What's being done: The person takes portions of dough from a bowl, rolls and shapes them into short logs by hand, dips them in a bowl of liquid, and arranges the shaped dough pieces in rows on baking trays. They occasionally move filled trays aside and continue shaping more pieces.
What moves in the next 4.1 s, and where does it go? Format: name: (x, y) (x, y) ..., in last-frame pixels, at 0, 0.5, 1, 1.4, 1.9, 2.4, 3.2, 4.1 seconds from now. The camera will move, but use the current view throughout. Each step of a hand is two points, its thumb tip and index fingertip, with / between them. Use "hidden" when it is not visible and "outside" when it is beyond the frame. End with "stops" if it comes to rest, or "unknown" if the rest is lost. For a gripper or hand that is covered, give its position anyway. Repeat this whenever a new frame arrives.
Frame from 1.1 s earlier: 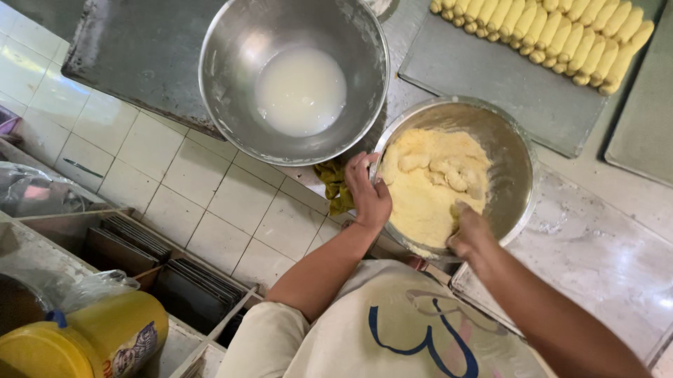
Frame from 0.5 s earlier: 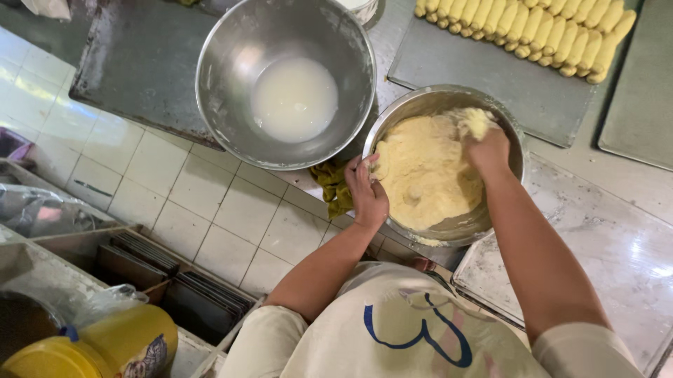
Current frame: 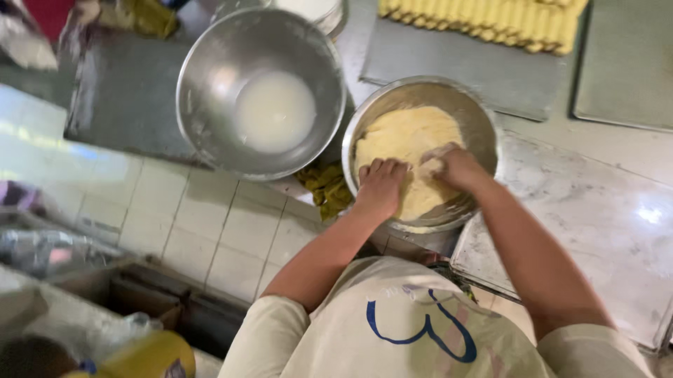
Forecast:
short crumb-coated dough log: hidden (389, 179) (550, 167) (514, 157) (507, 152) (530, 156) stops
short crumb-coated dough log: (432, 165) (618, 203) (587, 172) (565, 171) (568, 173) (579, 174) stops
short crumb-coated dough log: hidden hidden hidden hidden hidden hidden (412, 131) (583, 185)
left hand: (393, 184)/(407, 164) (376, 181)/(390, 168) (535, 161)/(521, 147) (499, 148)/(486, 139) (506, 179)/(511, 157) (416, 151)/(422, 133) (408, 139)/(416, 124) (580, 190)/(588, 182)
right hand: (433, 172)/(427, 154) (606, 207)/(604, 194) (566, 174)/(562, 162) (540, 171)/(543, 160) (513, 190)/(529, 161) (448, 154)/(452, 142) (608, 204)/(615, 192) (622, 192)/(615, 194)

